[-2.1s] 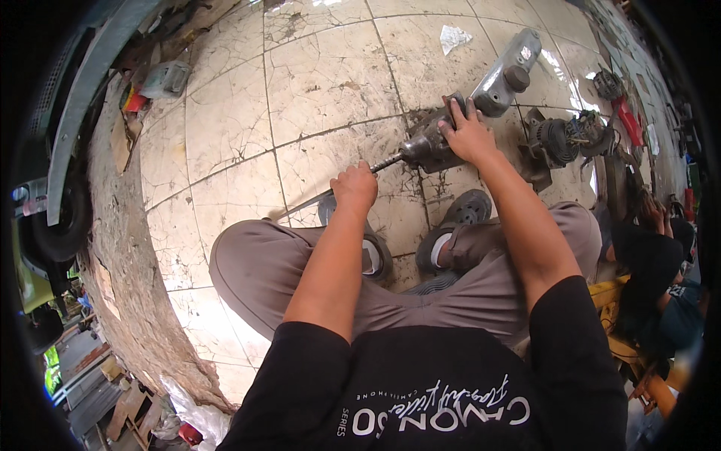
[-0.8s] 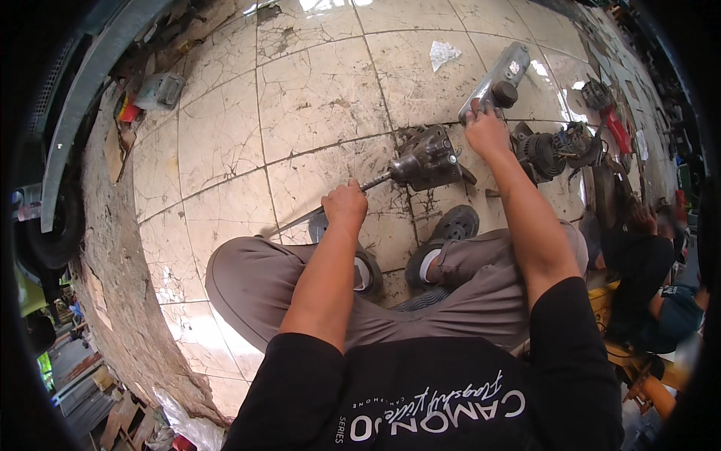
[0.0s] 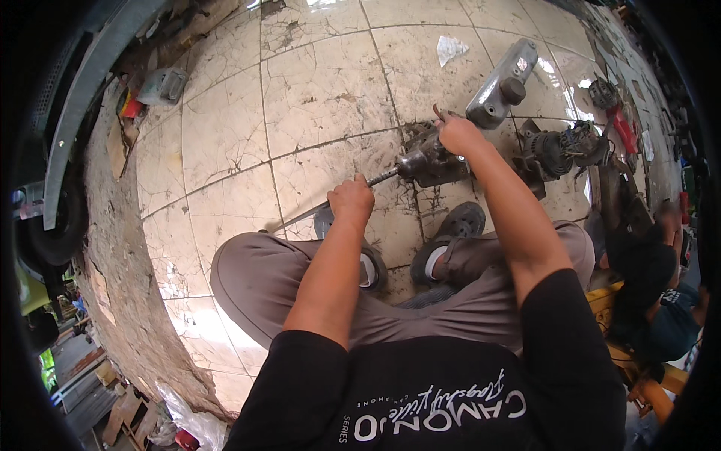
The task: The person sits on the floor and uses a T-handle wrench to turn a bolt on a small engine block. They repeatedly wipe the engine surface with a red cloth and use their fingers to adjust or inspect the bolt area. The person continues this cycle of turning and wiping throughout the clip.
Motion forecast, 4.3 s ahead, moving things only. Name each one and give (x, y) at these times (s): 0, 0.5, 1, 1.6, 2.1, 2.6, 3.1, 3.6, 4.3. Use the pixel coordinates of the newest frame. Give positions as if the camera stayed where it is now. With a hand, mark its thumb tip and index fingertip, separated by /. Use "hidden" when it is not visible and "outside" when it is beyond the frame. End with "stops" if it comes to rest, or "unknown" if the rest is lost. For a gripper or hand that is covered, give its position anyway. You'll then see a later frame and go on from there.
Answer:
small dark scrubbing pad: (444, 116) (441, 118) (441, 135) (455, 145) (467, 102) (456, 138) (436, 139) (437, 137) (439, 134)
right hand: (438, 126)/(444, 116) (437, 126)/(443, 120) (435, 149)/(437, 129) (452, 153)/(459, 139) (458, 137)/(460, 117) (453, 160)/(455, 143) (425, 175)/(435, 142) (432, 177)/(437, 135) (435, 180)/(440, 134)

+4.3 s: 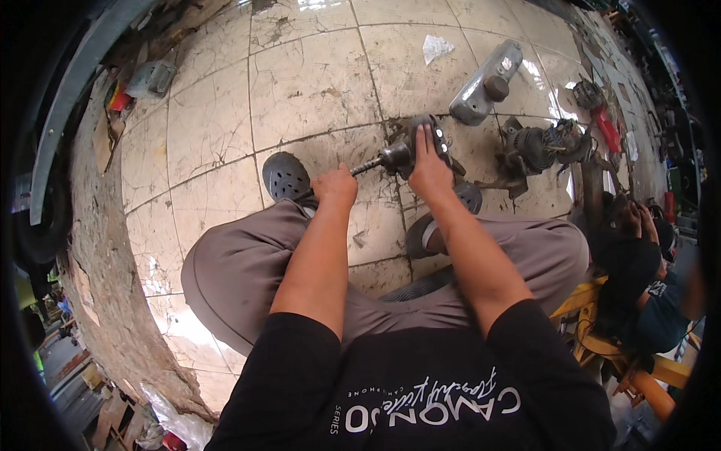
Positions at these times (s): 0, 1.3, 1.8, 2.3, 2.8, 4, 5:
small dark scrubbing pad: (422, 126) (465, 107) (441, 128) (442, 133) (442, 139) (447, 125) (430, 128)
right hand: (418, 171)/(423, 126) (461, 136)/(459, 104) (440, 159)/(437, 125) (437, 156)/(435, 126) (438, 160)/(436, 134) (434, 158)/(437, 121) (427, 154)/(422, 127)

